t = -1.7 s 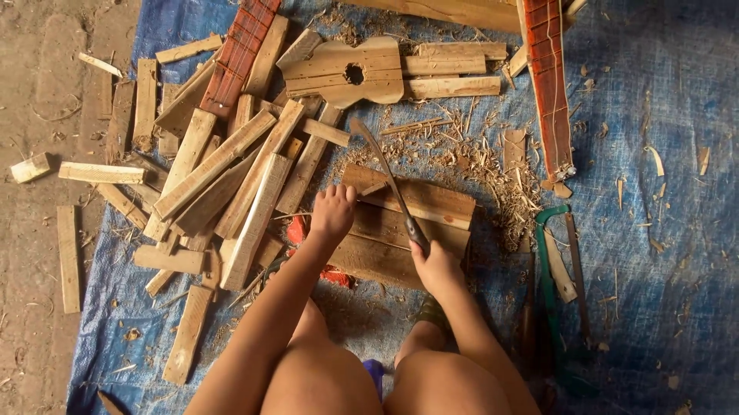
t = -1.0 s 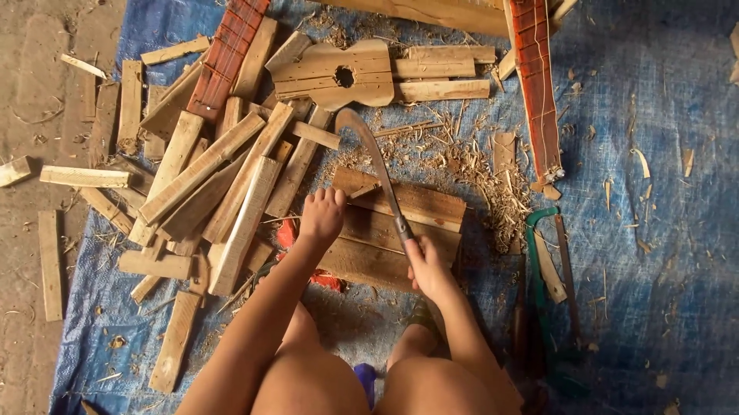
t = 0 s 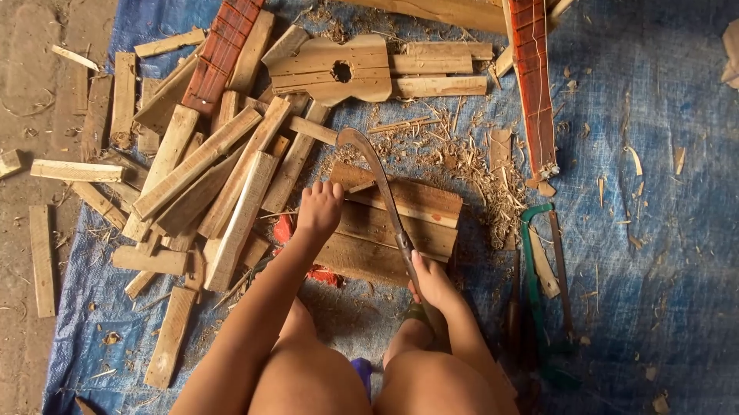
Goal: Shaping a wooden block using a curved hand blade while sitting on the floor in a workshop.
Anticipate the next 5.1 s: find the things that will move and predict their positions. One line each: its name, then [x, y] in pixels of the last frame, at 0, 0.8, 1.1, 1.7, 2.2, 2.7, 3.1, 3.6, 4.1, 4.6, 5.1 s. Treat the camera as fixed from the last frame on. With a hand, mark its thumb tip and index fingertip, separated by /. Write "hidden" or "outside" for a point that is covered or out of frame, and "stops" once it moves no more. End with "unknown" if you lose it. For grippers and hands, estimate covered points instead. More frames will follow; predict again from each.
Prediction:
curved hooked blade: [395, 219] [429, 168] [389, 212] [394, 216] [392, 204] [390, 216] [392, 209] [405, 170] [393, 211] [393, 215] [401, 207]
right hand: [417, 251]/[407, 274] [434, 235]/[427, 245] [406, 247]/[413, 260] [411, 242]/[405, 269] [410, 239]/[410, 260] [401, 247]/[413, 257] [403, 240]/[412, 255] [421, 230]/[429, 235] [408, 241]/[409, 261] [412, 238]/[400, 270] [413, 239]/[418, 250]

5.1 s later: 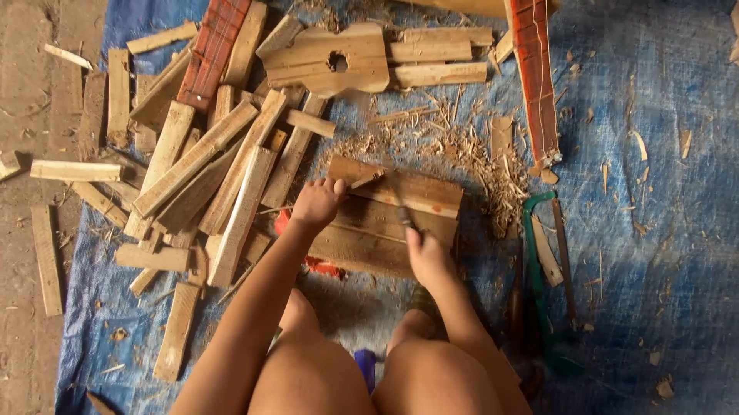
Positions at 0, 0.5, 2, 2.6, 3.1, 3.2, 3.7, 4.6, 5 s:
curved hooked blade: [398, 202] [389, 204] [474, 230] [467, 234] [481, 237] [479, 237] [473, 236] [469, 232] [478, 233]
short notched wooden block: [346, 189] [344, 191] [358, 201] stops
tapered dark wooden slat: [200, 189] [200, 189] [200, 189] [200, 189] [200, 189] [200, 189] [201, 189] [223, 172] [358, 213]
left hand: [336, 195]/[335, 191] [334, 199]/[334, 194] [235, 258]/[217, 258] [237, 264]/[215, 261] [175, 234]/[148, 240] [168, 228]/[133, 233] [193, 213]/[188, 212] [200, 211]/[191, 209] [341, 230]/[337, 212]
right hand: [411, 234]/[416, 244] [407, 238]/[401, 262] [467, 278]/[490, 284] [461, 277]/[482, 284] [471, 279]/[491, 292] [471, 280]/[490, 294] [465, 283]/[484, 268] [464, 280]/[484, 271] [470, 278]/[484, 274]

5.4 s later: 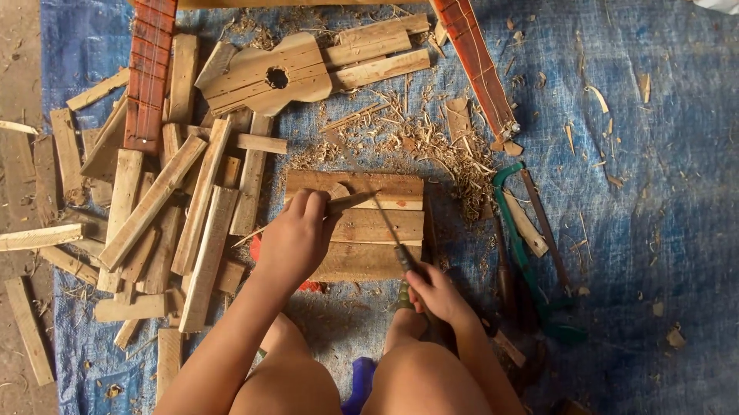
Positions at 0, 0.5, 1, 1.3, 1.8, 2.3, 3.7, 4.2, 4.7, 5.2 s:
curved hooked blade: [393, 233] [386, 228] [376, 231] [372, 229] [385, 236] [381, 236] [369, 230] [383, 233] [387, 231] [387, 224]
right hand: [410, 272]/[408, 277] [402, 269]/[400, 283] [398, 275]/[396, 285] [399, 278]/[396, 282] [402, 281]/[398, 298] [398, 280]/[400, 306] [390, 276]/[394, 289] [404, 276]/[403, 277] [401, 267]/[409, 268] [396, 259]/[401, 270]

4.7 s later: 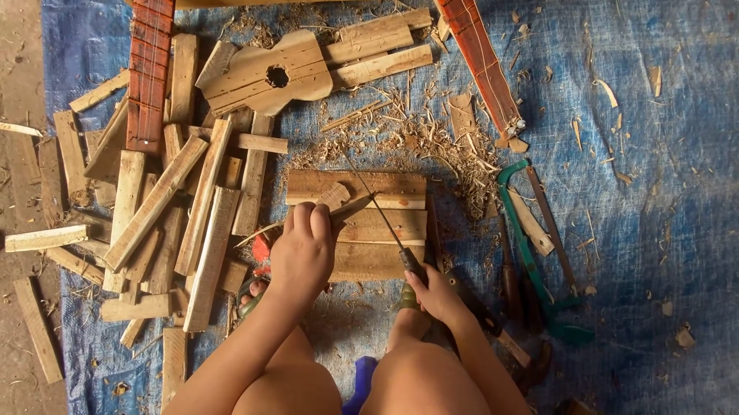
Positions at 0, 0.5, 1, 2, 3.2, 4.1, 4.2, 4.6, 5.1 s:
tapered dark wooden slat: [331, 218] [331, 221] [335, 223] [339, 220] [340, 219] [342, 219] [341, 217] [343, 214] [322, 203]
left hand: [344, 222]/[322, 211] [343, 223]/[320, 213] [343, 226]/[326, 218] [348, 230]/[338, 216] [346, 236]/[337, 210] [344, 237]/[352, 211] [343, 237]/[353, 209] [342, 231]/[346, 195] [328, 197]/[313, 190]
right hand: [409, 273]/[418, 274] [404, 265]/[410, 275] [408, 263]/[412, 269] [400, 270]/[404, 289] [405, 276]/[407, 278] stops

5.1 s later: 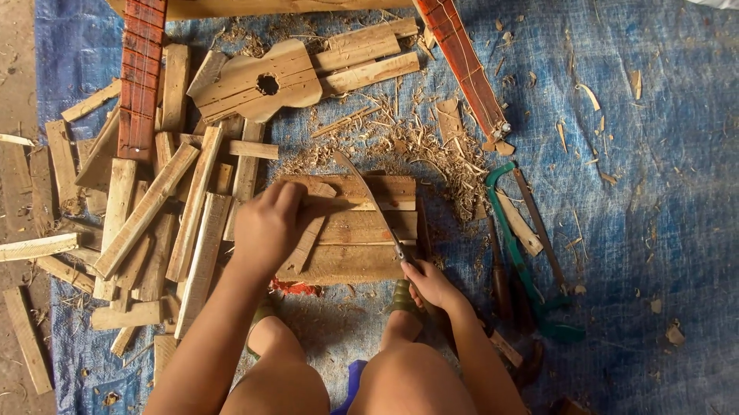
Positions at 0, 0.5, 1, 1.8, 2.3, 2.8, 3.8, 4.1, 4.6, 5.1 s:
curved hooked blade: [390, 233] [386, 231] [374, 226] [369, 230] [367, 233] [368, 229] [369, 232] stops
tapered dark wooden slat: [312, 207] [322, 177] [322, 180] [322, 181] [323, 193] [323, 183] [315, 197] [313, 200] stops
left hand: [317, 202]/[302, 195] [344, 172]/[313, 166] [338, 170]/[310, 171] [343, 174]/[312, 176] [328, 172]/[303, 179] [331, 169]/[303, 178] [332, 186]/[304, 190] [328, 188]/[302, 194] stops
right hand: [404, 264]/[407, 281] [397, 264]/[402, 281] [392, 265]/[394, 284] [388, 278]/[392, 297] [388, 272]/[390, 294] [386, 268]/[384, 288] [389, 270]/[387, 290] [386, 269]/[391, 304] [389, 273]/[386, 290] [386, 277]/[382, 290]

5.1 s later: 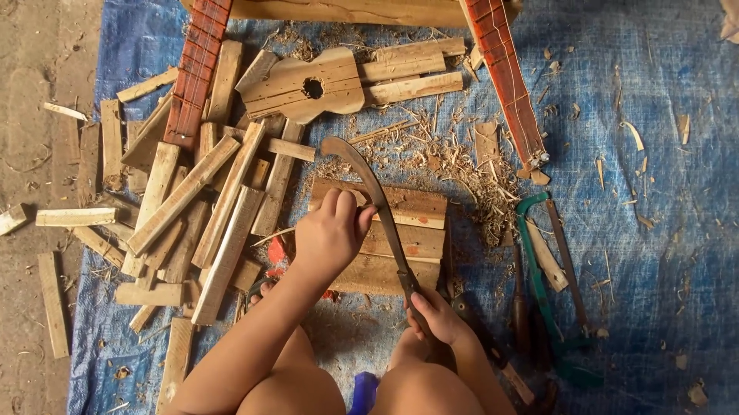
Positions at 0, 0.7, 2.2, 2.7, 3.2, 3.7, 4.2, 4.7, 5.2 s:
left hand: [370, 201]/[348, 206] [363, 204]/[342, 208] [353, 204]/[341, 213] [355, 205]/[341, 210] [351, 203]/[339, 208] [349, 203]/[336, 208] [371, 214]/[352, 212] [365, 204]/[350, 210] [368, 208]/[348, 220]
right hand: [413, 294]/[406, 307] [415, 293]/[411, 305] [409, 296]/[406, 310] [410, 299]/[408, 311] [410, 300]/[409, 312] [410, 302]/[408, 313] [417, 303]/[415, 315] [414, 297]/[411, 307] [411, 287]/[414, 322]

